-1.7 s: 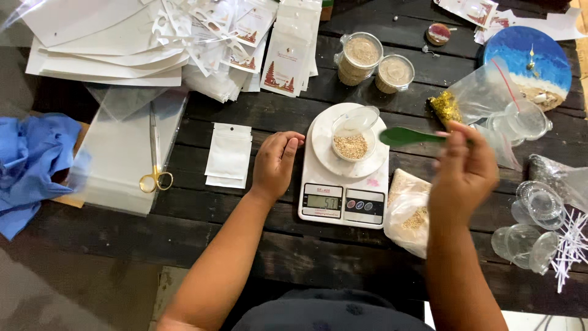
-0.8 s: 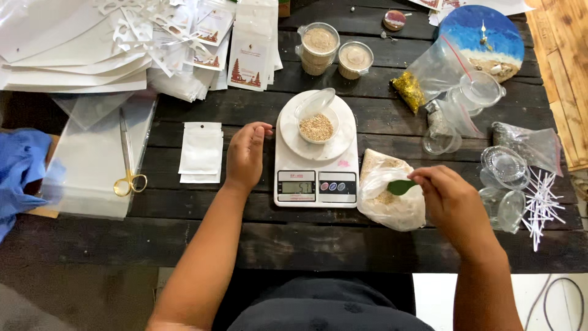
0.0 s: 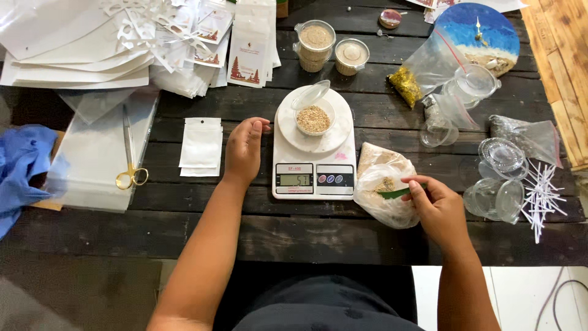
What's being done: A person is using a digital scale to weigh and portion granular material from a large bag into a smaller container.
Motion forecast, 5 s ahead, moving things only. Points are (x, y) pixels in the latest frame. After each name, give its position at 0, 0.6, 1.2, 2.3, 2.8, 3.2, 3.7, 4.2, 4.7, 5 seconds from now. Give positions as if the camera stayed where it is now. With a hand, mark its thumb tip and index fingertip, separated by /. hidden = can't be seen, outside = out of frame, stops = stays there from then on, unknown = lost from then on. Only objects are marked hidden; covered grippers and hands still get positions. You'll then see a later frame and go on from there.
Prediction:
green plastic spoon: (401, 192) (405, 190) (415, 185) (420, 190) (423, 190) (431, 184) (387, 127) (356, 88) (346, 88) (346, 90)
left hand: (257, 122)/(269, 125) (241, 125)/(258, 125) (246, 127)/(261, 127) (246, 129)/(263, 128) (245, 127)/(261, 126) (247, 121)/(257, 122) (247, 92)/(249, 99) (241, 94)/(246, 104) (248, 88)/(257, 95) (246, 86)/(255, 93)
right hand: (412, 184)/(405, 181) (432, 179)/(418, 186) (446, 176)/(433, 184) (453, 184)/(438, 190) (458, 183)/(444, 190) (469, 174)/(458, 182) (417, 107)/(408, 115) (378, 57)/(370, 71) (363, 61)/(355, 75) (365, 60)/(359, 76)

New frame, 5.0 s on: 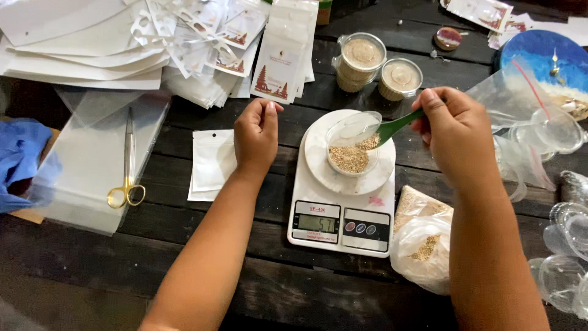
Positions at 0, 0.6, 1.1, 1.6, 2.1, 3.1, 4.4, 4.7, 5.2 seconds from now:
green plastic spoon: (395, 126) (389, 129) (392, 126) (397, 127) (403, 126) (371, 144) (465, 123) (508, 184) (467, 245)
right hand: (426, 93)/(415, 111) (421, 95)/(410, 115) (429, 92)/(416, 109) (436, 92)/(422, 111) (440, 91)/(428, 109) (391, 126)/(381, 134) (499, 108)/(497, 106) (537, 186)/(544, 177) (492, 255)/(487, 244)

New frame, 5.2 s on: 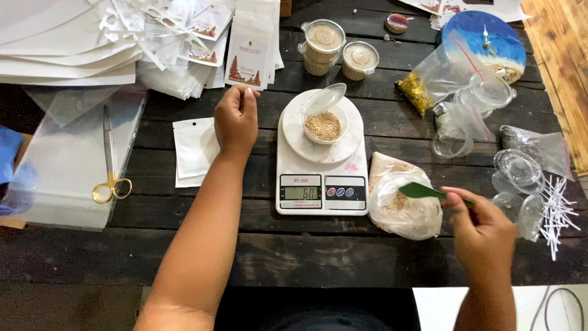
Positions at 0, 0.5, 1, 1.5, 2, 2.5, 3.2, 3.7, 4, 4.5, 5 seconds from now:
green plastic spoon: (432, 193) (419, 205) (432, 204) (430, 175) (367, 102) (363, 93) (359, 97) (356, 95) (359, 96) (346, 110) (342, 101)
right hand: (452, 197)/(448, 190) (438, 200)/(427, 199) (461, 198)/(449, 199) (459, 168)/(451, 166) (387, 82)/(380, 86) (382, 71)/(371, 82) (376, 76)/(367, 86) (374, 73)/(364, 83) (379, 73)/(369, 83) (358, 94)/(351, 98) (358, 86)/(347, 92)

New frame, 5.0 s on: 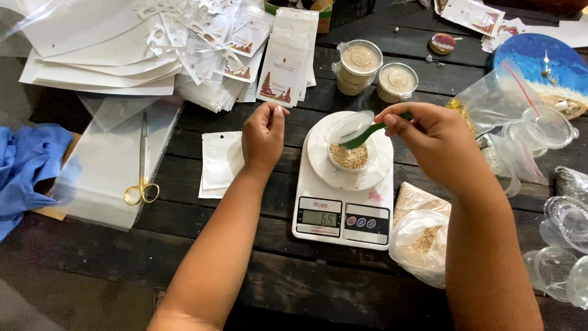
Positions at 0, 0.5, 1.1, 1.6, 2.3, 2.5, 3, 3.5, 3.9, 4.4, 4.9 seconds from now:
green plastic spoon: (371, 131) (418, 122) (473, 242) (451, 218) (465, 226) (458, 225) (449, 238) (461, 243) (464, 246) (457, 185) (385, 140)
right hand: (390, 117)/(378, 121) (447, 101)/(431, 109) (500, 233)/(483, 232) (463, 234)/(453, 225) (483, 243)/(472, 232) (481, 241)/(466, 234) (475, 241)/(457, 236) (500, 247)/(488, 245) (506, 251)/(496, 248) (505, 185)/(499, 179) (419, 123)/(406, 129)

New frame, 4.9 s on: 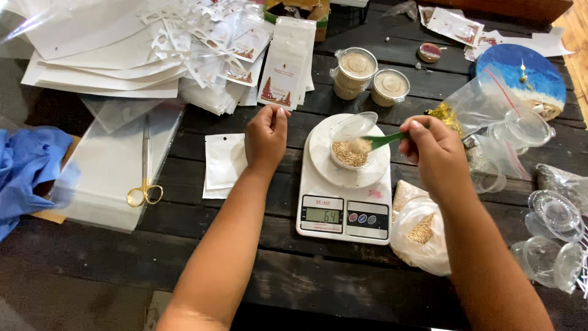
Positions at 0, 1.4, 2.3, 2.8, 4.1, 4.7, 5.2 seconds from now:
green plastic spoon: (382, 141) (392, 133) (374, 136) (424, 134) (439, 236) (453, 236) (463, 236)
right hand: (413, 124)/(401, 130) (425, 115)/(415, 123) (400, 126)/(389, 133) (467, 125)/(452, 125) (466, 228)/(451, 230) (493, 232)/(481, 233) (504, 233)/(493, 233)

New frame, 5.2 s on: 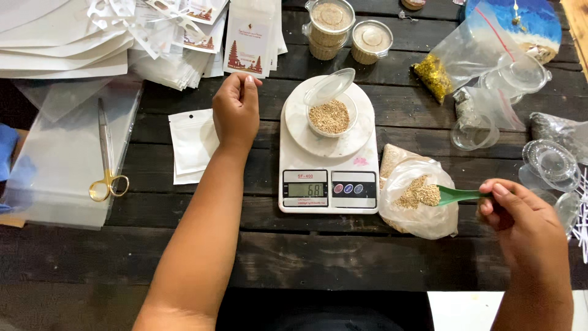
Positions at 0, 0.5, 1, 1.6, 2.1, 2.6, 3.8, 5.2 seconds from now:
green plastic spoon: (455, 195) (462, 191) (419, 118) (364, 89) (371, 89) (375, 86) (378, 86) (343, 100)
right hand: (497, 188)/(486, 189) (504, 188)/(495, 183) (456, 107)/(448, 106) (395, 67)/(382, 76) (405, 66)/(391, 75) (411, 63)/(400, 73) (418, 60)/(403, 73) (371, 91)/(356, 95)

